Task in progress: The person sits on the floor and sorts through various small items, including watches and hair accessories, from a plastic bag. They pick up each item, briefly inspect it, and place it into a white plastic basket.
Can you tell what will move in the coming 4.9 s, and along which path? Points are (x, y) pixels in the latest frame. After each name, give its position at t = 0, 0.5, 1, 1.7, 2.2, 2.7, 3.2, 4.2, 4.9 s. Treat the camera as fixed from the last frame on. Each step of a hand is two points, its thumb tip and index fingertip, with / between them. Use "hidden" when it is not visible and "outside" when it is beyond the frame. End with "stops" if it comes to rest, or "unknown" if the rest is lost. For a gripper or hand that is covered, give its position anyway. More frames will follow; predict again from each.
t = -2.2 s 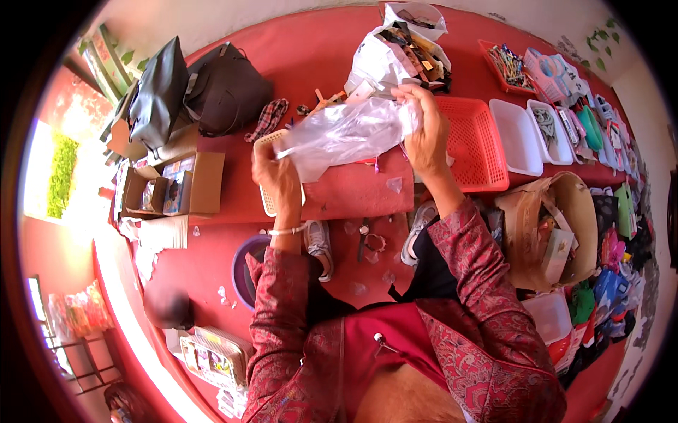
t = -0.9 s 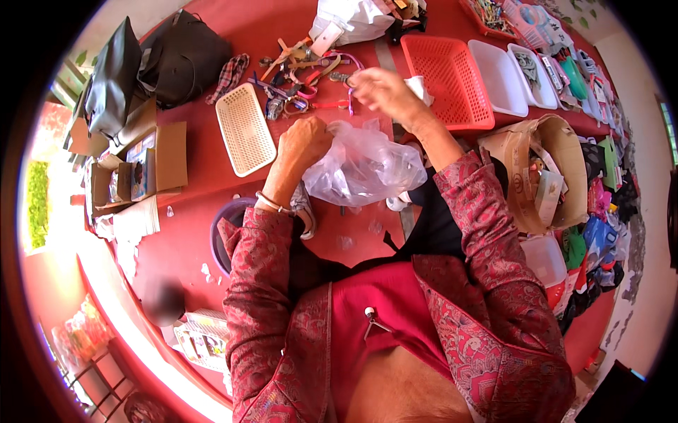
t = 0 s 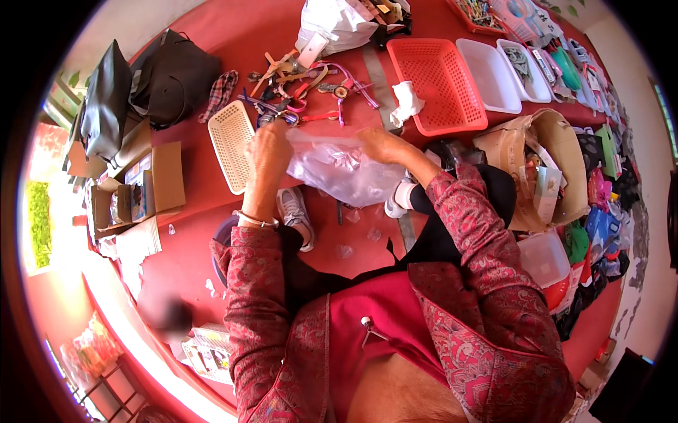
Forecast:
clear plastic bag: (341, 167) (379, 190) (372, 202) (367, 199) stops
black digital watch: (340, 210) (340, 210) (340, 210) (340, 210) (340, 210) (284, 149) (286, 92) (257, 92) (318, 86)
pink-strap watch with dark metal case: hidden hidden hidden hidden hidden (291, 171) (273, 144) stops
left hand: (284, 137)/(282, 131) (344, 191)/(339, 190) (374, 246)/(366, 235) (368, 253)/(365, 244) (363, 251)/(356, 241) (365, 239)/(362, 238) (363, 223)/(360, 213) (284, 98)/(293, 92) (330, 115)/(323, 96)
right hand: (356, 147)/(353, 143) (390, 159)/(392, 161) (366, 174)/(367, 172) (349, 182)/(349, 180) (342, 212)/(341, 209) (322, 152)/(320, 146) (308, 96)/(310, 92) (305, 140)/(295, 128) (340, 111)/(338, 102)

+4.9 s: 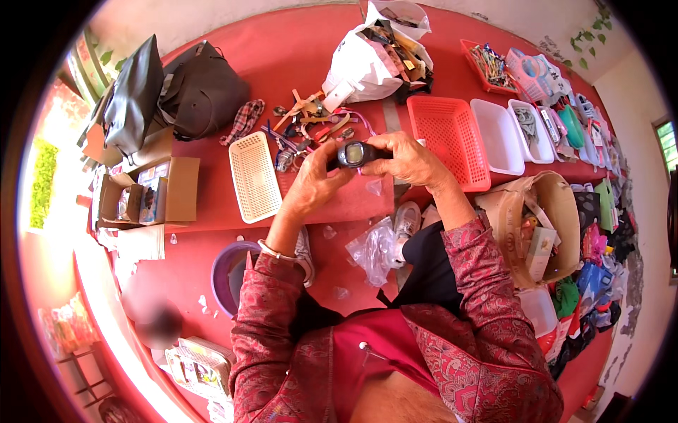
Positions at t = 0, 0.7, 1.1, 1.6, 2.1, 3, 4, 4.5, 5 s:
clear plastic bag: (374, 250) (374, 250) (369, 251) (357, 183) (347, 166) (303, 188) (259, 191) (256, 190) (248, 193)
black digital watch: (355, 154) (306, 139) (273, 142) (320, 193) (321, 175) (294, 190) (260, 184) stops
left hand: (353, 170)/(349, 151) (300, 141)/(311, 150) (268, 144)/(279, 145) (304, 190)/(333, 180) (316, 171)/(327, 168) (271, 164)/(273, 159) (255, 211)/(243, 175) (255, 204)/(251, 202) (350, 263)/(347, 259)
right hand: (363, 169)/(361, 159) (374, 240)/(364, 231) (362, 233)/(361, 230) (374, 136)/(365, 145) (354, 137)/(346, 143) (340, 185)/(335, 175) (284, 185)/(291, 188) (284, 132)/(289, 134) (318, 195)/(326, 193)

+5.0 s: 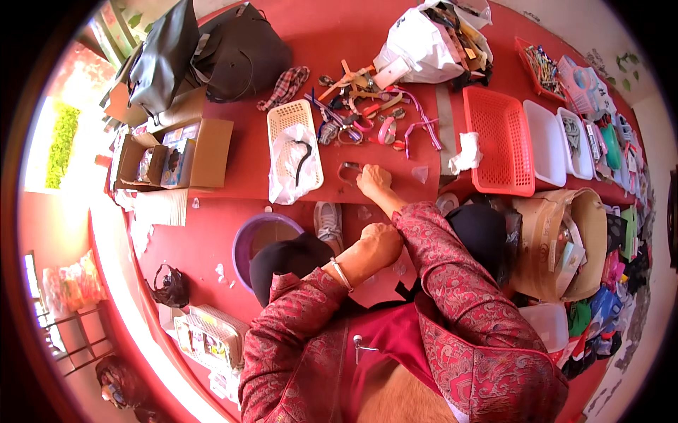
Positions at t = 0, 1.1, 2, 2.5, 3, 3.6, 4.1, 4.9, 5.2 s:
pink-strap watch with dark metal case: (351, 173) (446, 129) (425, 124) (430, 138) (419, 147) (416, 145) (406, 153) (401, 138) (405, 141)
left hand: (389, 251)/(386, 245) (425, 157)/(420, 138) (399, 125)/(415, 132) (413, 135)/(418, 135) (414, 145)/(424, 145) (417, 153)/(437, 174) (389, 132)/(395, 130) (377, 125)/(392, 124) (380, 134)/(387, 125)
right hand: (360, 173)/(369, 172) (445, 117)/(436, 90) (442, 101)/(423, 102) (448, 110)/(433, 104) (437, 115)/(425, 117) (422, 132)/(416, 137) (411, 132)/(413, 140) (440, 111)/(417, 127) (445, 114)/(422, 133)

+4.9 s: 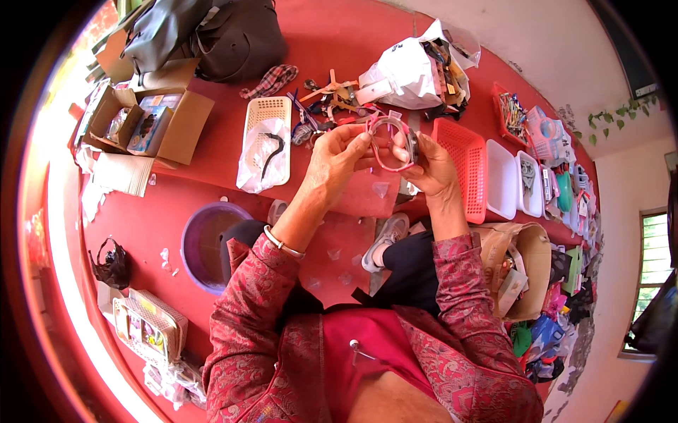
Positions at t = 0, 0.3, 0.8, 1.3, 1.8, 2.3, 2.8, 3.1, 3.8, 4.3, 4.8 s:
pink-strap watch with dark metal case: (393, 144) (397, 147) (376, 153) (403, 131) (311, 139) (266, 152) stops
pink-strap watch with gold face: hidden hidden hidden (361, 140) (361, 140) (361, 140) (361, 140) (361, 136) (365, 116) (372, 103) (382, 135)
left hand: (366, 132)/(377, 134) (368, 139)/(374, 133) (376, 155)/(374, 147) (372, 167)/(374, 174) (352, 168)/(345, 168) (342, 158)/(338, 159) (343, 171)/(345, 166) (326, 151)/(323, 132) (333, 143)/(327, 129) (346, 109)/(363, 114) (352, 121)/(362, 138)
right hand: (422, 131)/(398, 141) (425, 135)/(402, 147) (377, 153)/(383, 159) (396, 137)/(395, 136) (310, 147)/(315, 145) (261, 160)/(264, 159) (325, 145)/(321, 144) (348, 148)/(348, 139) (372, 116)/(368, 112) (378, 99)/(363, 103) (418, 115)/(398, 125)

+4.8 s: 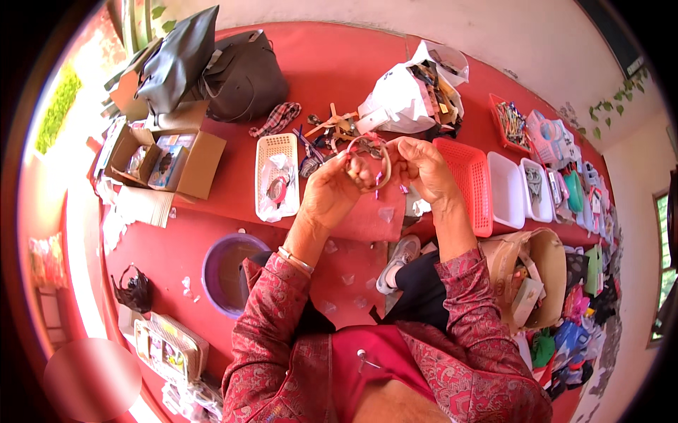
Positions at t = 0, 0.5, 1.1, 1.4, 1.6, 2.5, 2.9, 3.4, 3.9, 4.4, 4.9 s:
pink-strap watch with gold face: (368, 163) (376, 190) (359, 187) (354, 184) (355, 172) (343, 178) (342, 178) (339, 170) (334, 166) (327, 177) (328, 178)
left hand: (341, 153)/(351, 168) (361, 178)/(369, 195) (318, 170)/(319, 188) (323, 168)/(333, 170) (329, 165)/(343, 163) (331, 175)/(345, 169) (320, 165)/(338, 167) (316, 162)/(347, 156) (322, 165)/(344, 155) (323, 164)/(342, 170) (316, 167)/(346, 166)
right hand: (400, 141)/(384, 152) (394, 173)/(385, 175) (389, 191)/(373, 181) (369, 178)/(365, 179) (376, 157)/(369, 166) (363, 175)/(363, 166) (361, 195)/(365, 194) (358, 191)/(362, 192) (354, 191)/(356, 187) (348, 203)/(351, 190) (352, 201)/(354, 195)

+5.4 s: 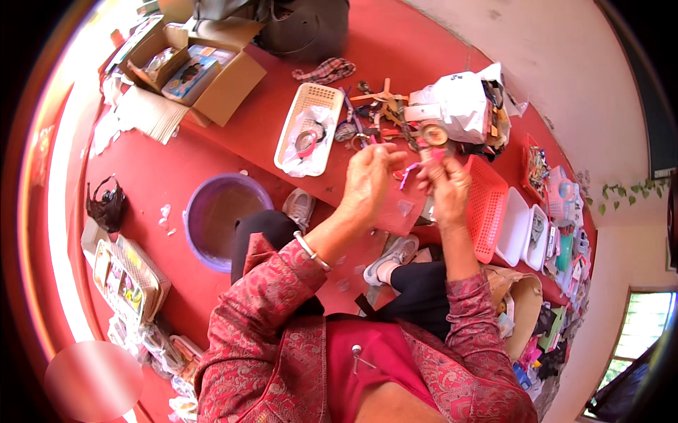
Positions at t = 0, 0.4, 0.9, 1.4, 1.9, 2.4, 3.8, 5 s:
pink-strap watch with gold face: (433, 136) (326, 131) (309, 126) (318, 123) stops
slim coral-pink watch: hidden hidden (395, 171) (395, 171) (395, 171) (400, 173) (425, 155) (436, 161)
left hand: (385, 146)/(400, 149) (436, 185)/(427, 200) (421, 170)/(420, 191) (421, 178)/(420, 196) (375, 140)/(386, 155) (354, 124)/(364, 133) (398, 133)/(399, 138) (409, 149)/(418, 160)
right hand: (424, 162)/(422, 169) (339, 151)/(341, 155) (307, 139)/(313, 136) (333, 117)/(345, 105) (337, 113)/(341, 110) (376, 152)/(375, 149) (420, 184)/(421, 183) (433, 164)/(422, 166)

